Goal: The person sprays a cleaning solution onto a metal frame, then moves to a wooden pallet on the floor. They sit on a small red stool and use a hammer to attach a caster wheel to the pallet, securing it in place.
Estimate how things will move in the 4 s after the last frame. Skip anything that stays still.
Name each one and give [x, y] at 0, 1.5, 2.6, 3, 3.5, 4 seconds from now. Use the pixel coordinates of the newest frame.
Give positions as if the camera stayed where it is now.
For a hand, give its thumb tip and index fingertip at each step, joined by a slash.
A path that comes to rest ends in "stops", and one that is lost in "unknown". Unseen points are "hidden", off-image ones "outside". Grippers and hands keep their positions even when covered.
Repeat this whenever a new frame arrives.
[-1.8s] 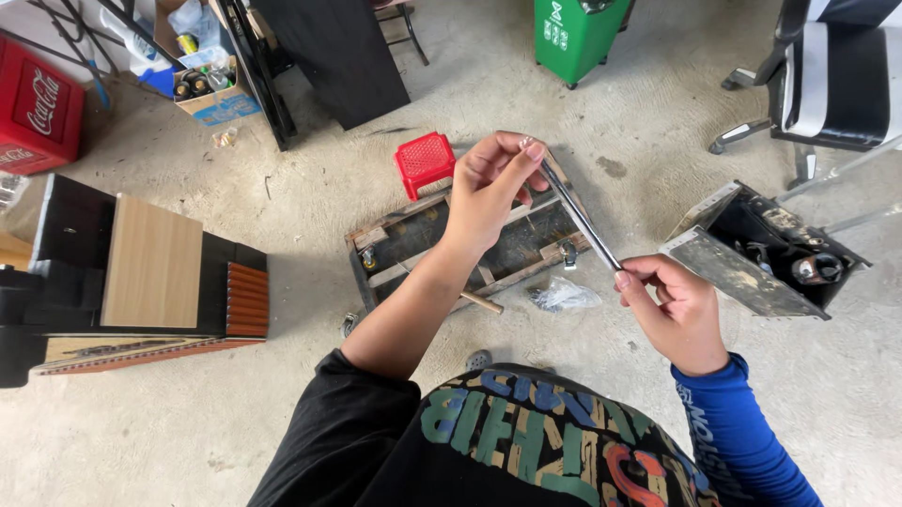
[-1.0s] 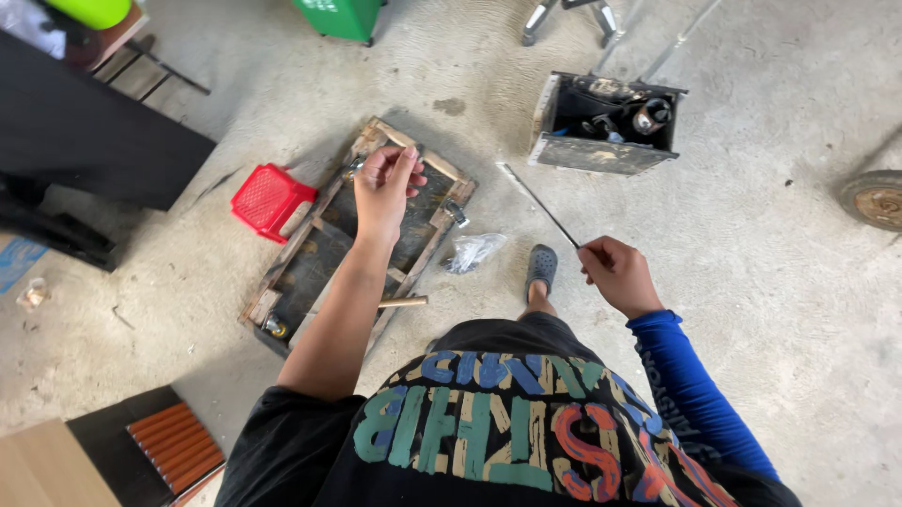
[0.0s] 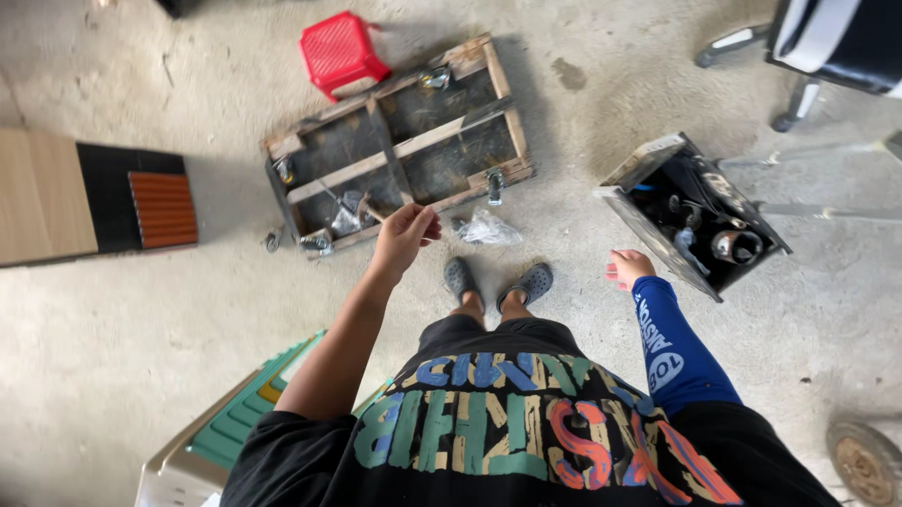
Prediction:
left hand: [428, 210]/[435, 222] outside outside outside outside outside
right hand: [604, 242]/[605, 248] outside outside outside outside outside/[169, 32]

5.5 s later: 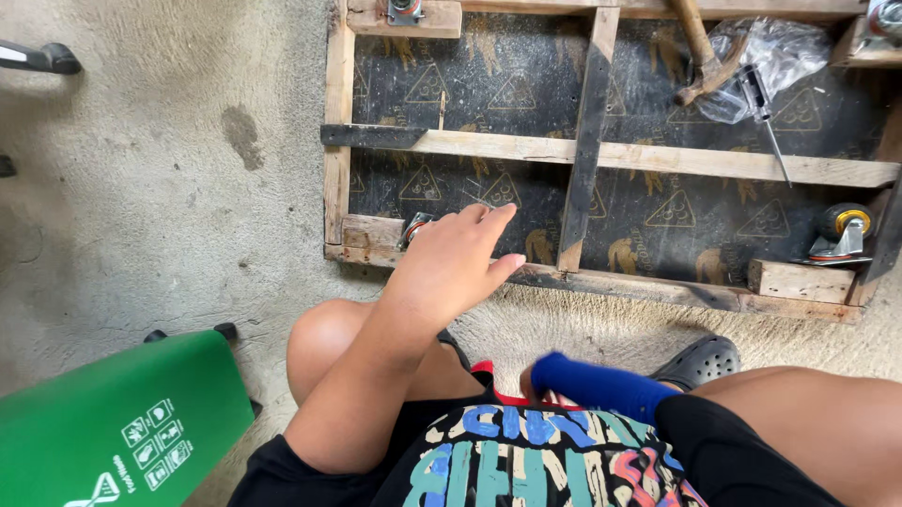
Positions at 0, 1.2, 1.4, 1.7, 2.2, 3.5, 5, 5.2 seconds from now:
wooden pallet with casters: [589, 152] [588, 132] [587, 134] [586, 138] [584, 140] [579, 115] stops
small red plastic stool: [505, 394] [535, 391] stops
left hand: [518, 261]/[508, 207] [500, 236]/[486, 251] [483, 236]/[472, 260] [487, 231]/[490, 248] [473, 240]/[478, 258] [472, 107]/[450, 101] [439, 78]/[422, 58] [473, 23]/[454, 10]
right hand: [518, 396]/[515, 378] [604, 295]/[631, 252] [606, 292]/[626, 251] [606, 262]/[606, 254] [598, 285]/[603, 265] [615, 183]/[633, 152] [590, 94]/[612, 69] [569, 107]/[612, 55]

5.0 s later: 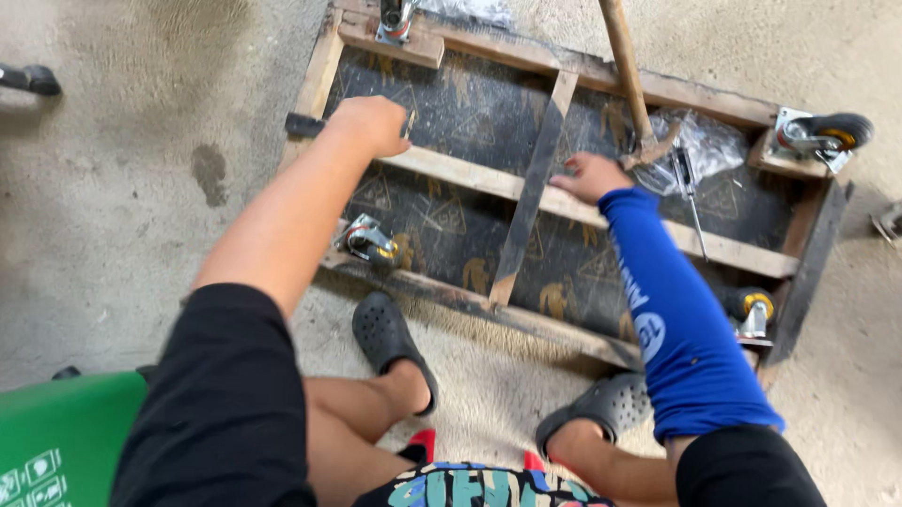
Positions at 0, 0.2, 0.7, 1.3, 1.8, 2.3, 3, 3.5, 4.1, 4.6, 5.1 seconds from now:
clear plastic bag of nails: [476, 10] [476, 10] [476, 10] outside [534, 43] [486, 221] [500, 94] [490, 79] stops
black-handled screwdriver: [689, 190] [689, 190] [689, 190] [689, 190] [689, 190] [689, 190] [691, 190] [628, 241] [614, 252] stops
wooden-handled claw hammer: [631, 87] [631, 87] [631, 87] [631, 87] [631, 87] [631, 87] [631, 87] [631, 87] [624, 75] [595, 102] [694, 282]
left hand: [405, 147]/[393, 128] [443, 105]/[428, 92] [462, 5]/outside outside [523, 14]/[511, 7] [489, 192]/[484, 183] [483, 98]/[474, 92] [529, 208]/[527, 178] [499, 283]/[526, 211] stops
right hand: [544, 177]/[565, 158] [527, 186]/[567, 146] [517, 192]/[561, 160] [523, 192]/[565, 158] [566, 152]/[590, 136] [530, 201]/[524, 201] [671, 207]/[696, 193] [629, 262]/[630, 257] [604, 133]/[654, 102] [605, 161]/[618, 149] [719, 253]/[717, 252]

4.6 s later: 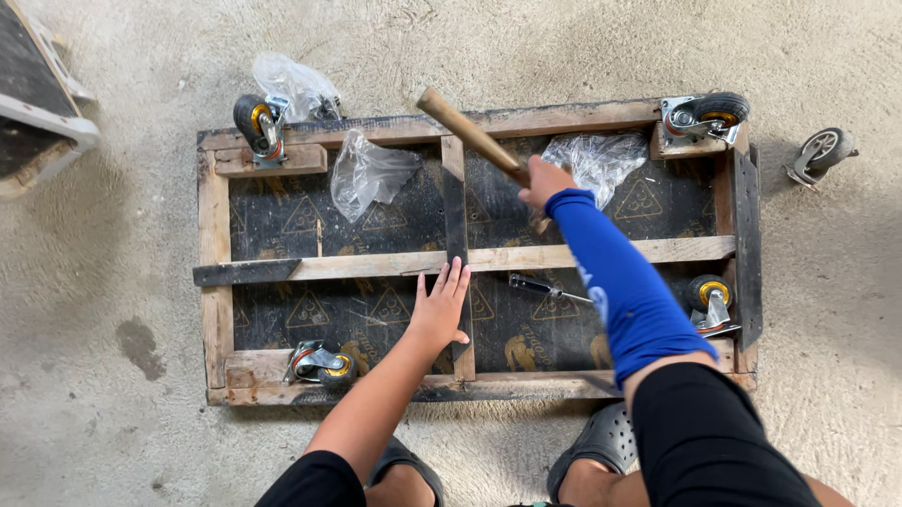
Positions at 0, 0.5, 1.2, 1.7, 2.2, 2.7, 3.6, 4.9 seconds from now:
clear plastic bag of screws: [598, 163] [598, 163] [583, 165] [570, 205] [553, 231] [519, 213] [512, 222] [512, 222]
wooden-handled claw hammer: [486, 146] [649, 277] [667, 265] stops
left hand: [465, 344]/[466, 266] [466, 340]/[467, 261] [464, 340]/[465, 262] [530, 275]/[495, 243] [533, 230]/[533, 233] [468, 200]/[472, 203] [424, 213]/[417, 208] [553, 328]/[549, 333]
right hand: [520, 192]/[529, 176] [663, 238]/[662, 237] [595, 183]/[602, 185] [600, 234]/[606, 236] [580, 224]/[580, 220] [606, 225]/[601, 220] [571, 229]/[576, 220] [804, 351]/[789, 341]

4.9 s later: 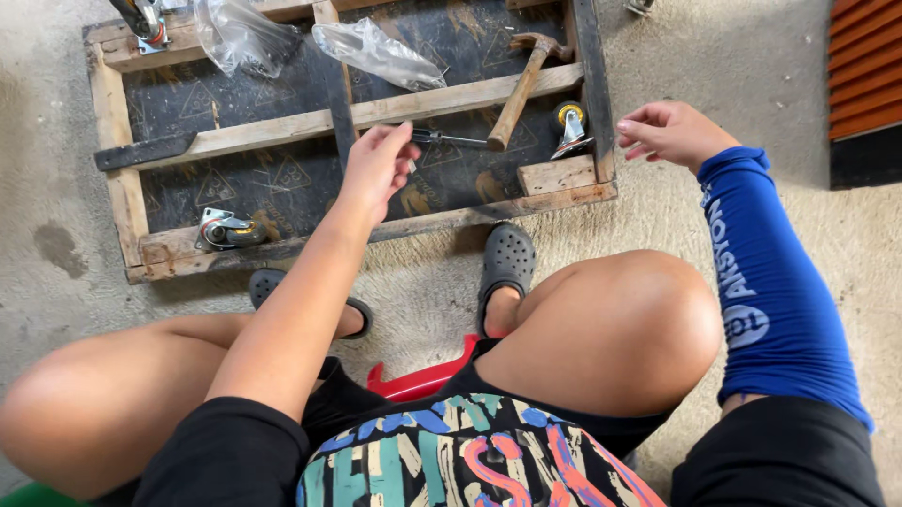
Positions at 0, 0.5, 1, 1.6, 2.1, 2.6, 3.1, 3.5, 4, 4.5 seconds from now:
yellow-hub swivel caster wheel: [571, 128] [565, 129] [560, 135] [565, 168] [577, 202] [576, 203] [577, 205] [577, 203] [569, 206] [553, 198]
left hand: [407, 128]/[408, 139] [403, 180]/[408, 177] [437, 192]/[444, 196] [461, 197]/[464, 203] [470, 204]/[473, 211] [472, 212]/[473, 219] [472, 217]/[474, 223] [473, 218]/[474, 224] [471, 217]/[472, 223] [482, 217]/[483, 224]
right hand: [624, 125]/[621, 130] [572, 134]/[575, 136] [556, 145]/[569, 149] [581, 182]/[585, 183] [584, 217]/[599, 207] [566, 222]/[576, 220] [589, 222]/[588, 224] [598, 242]/[611, 216] [571, 212]/[571, 183] [551, 220]/[566, 165]

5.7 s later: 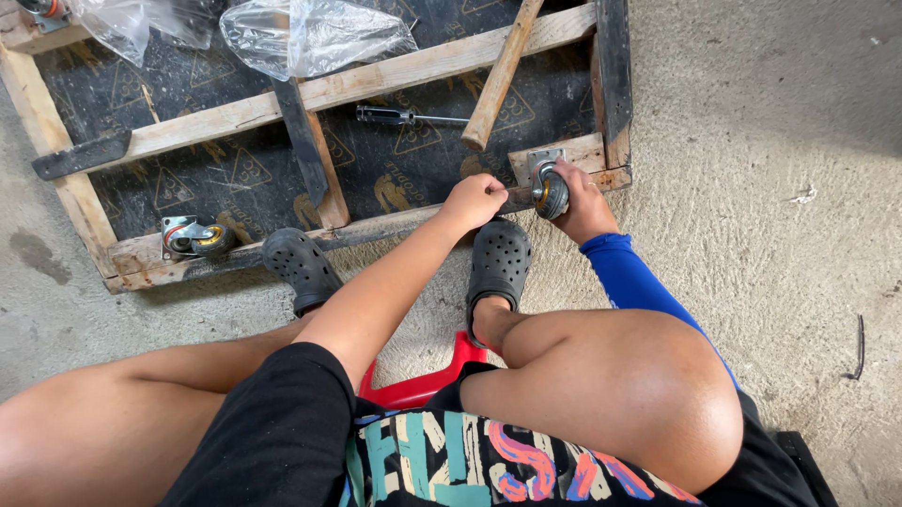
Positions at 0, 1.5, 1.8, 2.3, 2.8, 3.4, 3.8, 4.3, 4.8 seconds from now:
left hand: [506, 194]/[500, 193] [493, 220]/[486, 205] [516, 221]/[503, 197] [532, 225]/[519, 190] [485, 233]/[473, 201] [478, 241]/[467, 210] [476, 243]/[464, 214] [478, 229]/[474, 202] [484, 181]/[484, 182]
right hand: [544, 210]/[555, 164] [547, 200]/[552, 158] [547, 207]/[556, 167] [540, 205]/[559, 179] [536, 200]/[556, 175] [542, 219]/[554, 142] [549, 205]/[537, 148] [550, 205]/[537, 147] [526, 100]/[561, 57]

